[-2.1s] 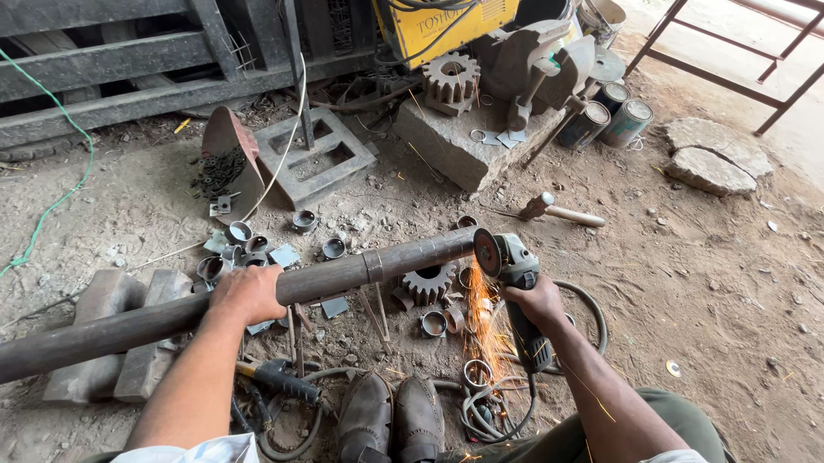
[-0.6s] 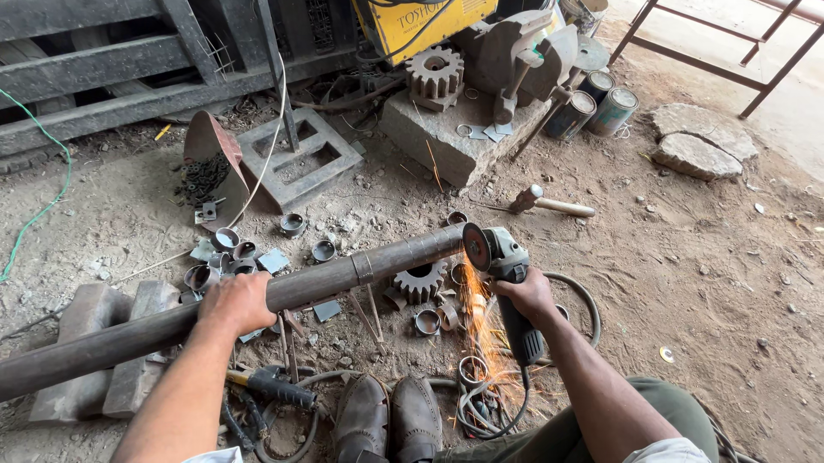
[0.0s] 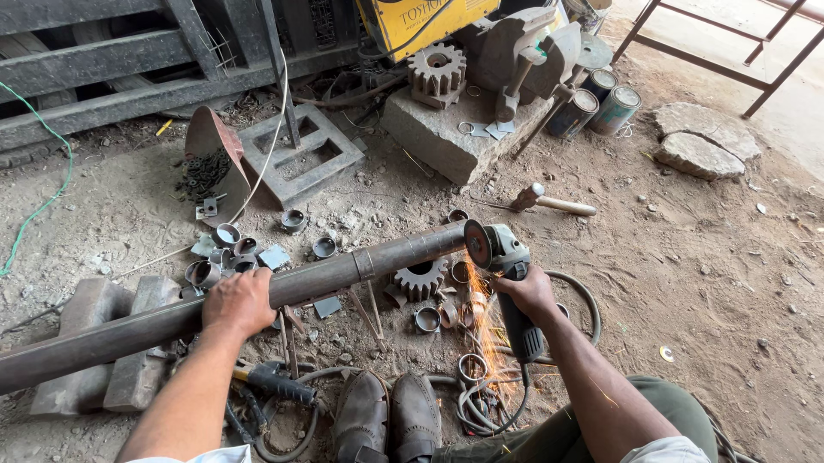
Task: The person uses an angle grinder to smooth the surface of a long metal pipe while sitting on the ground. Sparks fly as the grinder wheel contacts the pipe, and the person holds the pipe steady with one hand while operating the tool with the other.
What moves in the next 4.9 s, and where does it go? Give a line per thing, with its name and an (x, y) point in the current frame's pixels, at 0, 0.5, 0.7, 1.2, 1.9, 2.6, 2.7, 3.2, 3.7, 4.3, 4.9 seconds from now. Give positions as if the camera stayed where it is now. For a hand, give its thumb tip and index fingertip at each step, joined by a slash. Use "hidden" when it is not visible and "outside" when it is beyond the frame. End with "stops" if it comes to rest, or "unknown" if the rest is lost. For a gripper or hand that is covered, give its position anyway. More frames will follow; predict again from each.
long dark metal pipe: (238, 302) (238, 301) (237, 301) (237, 301) (199, 313) (193, 313) (194, 313) (161, 318) (171, 318) (188, 315) (165, 323)
angle grinder: (511, 280) (511, 283) (510, 281) (512, 282) (510, 279) (523, 262) (525, 264) (533, 261) (481, 274) (467, 301) (465, 296)
left hand: (258, 299)/(264, 285) (267, 311)/(267, 284) (267, 307)/(265, 282) (264, 301)/(264, 280) (263, 302)/(265, 279) (274, 318)/(261, 287) (271, 317)/(261, 289) (213, 330)/(211, 296) (241, 322)/(242, 284) (245, 321)/(241, 285) (248, 324)/(241, 282)
right hand: (488, 282)/(500, 277) (490, 283)/(499, 281) (490, 282)/(498, 280) (490, 284)/(501, 279) (489, 284)/(499, 284) (504, 263)/(509, 261) (506, 265)/(513, 261) (515, 264)/(522, 258) (462, 280)/(471, 275) (447, 305)/(457, 299) (445, 302)/(456, 298)

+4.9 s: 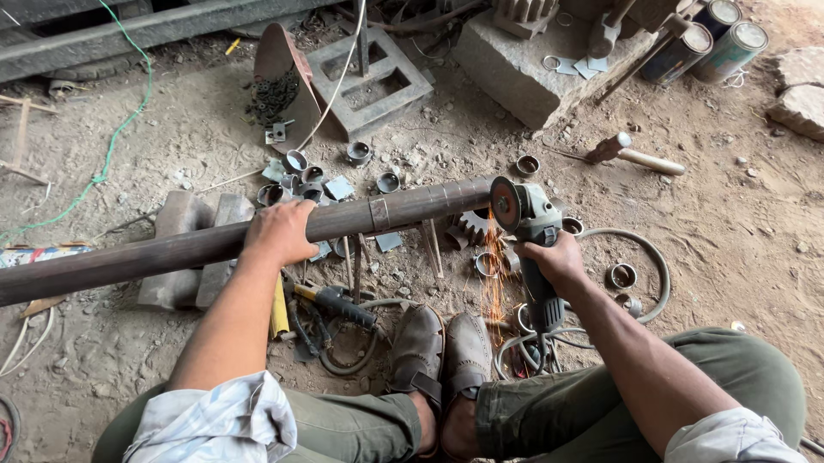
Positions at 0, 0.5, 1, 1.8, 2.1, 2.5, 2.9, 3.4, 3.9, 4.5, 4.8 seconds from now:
long dark metal pipe: (249, 238) (257, 236) (266, 233) (252, 238) (251, 238) (252, 238) (256, 236) stops
left hand: (321, 249)/(316, 207) (319, 245)/(313, 216) (322, 241)/(313, 211) (325, 248)/(320, 209) (324, 241)/(315, 210) (324, 247)/(320, 211) (320, 236)/(319, 209) (322, 239)/(316, 207) (328, 244)/(334, 206) (331, 240)/(328, 205) (338, 239)/(335, 210)

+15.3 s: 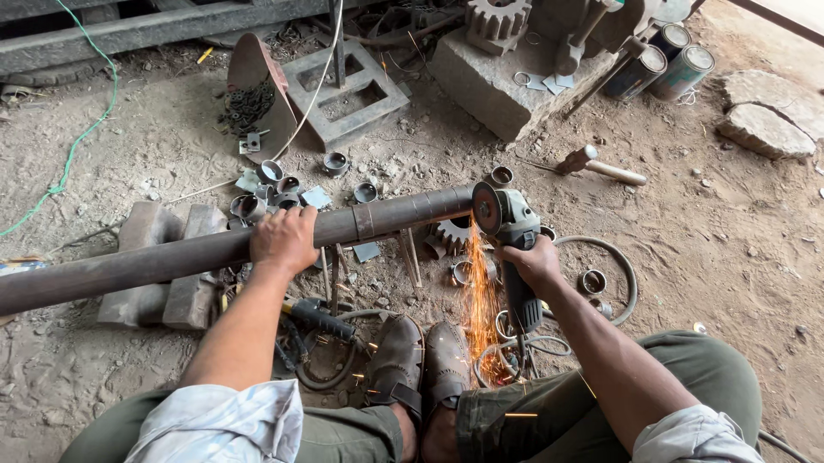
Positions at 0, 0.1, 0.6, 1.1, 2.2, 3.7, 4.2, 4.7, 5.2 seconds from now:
left hand: (305, 239)/(309, 219) (307, 239)/(309, 217) (310, 238)/(310, 214) (306, 246)/(309, 221) (311, 245)/(311, 223) (305, 243)/(307, 221) (322, 253)/(311, 221) (310, 248)/(310, 221) (311, 243)/(307, 218)

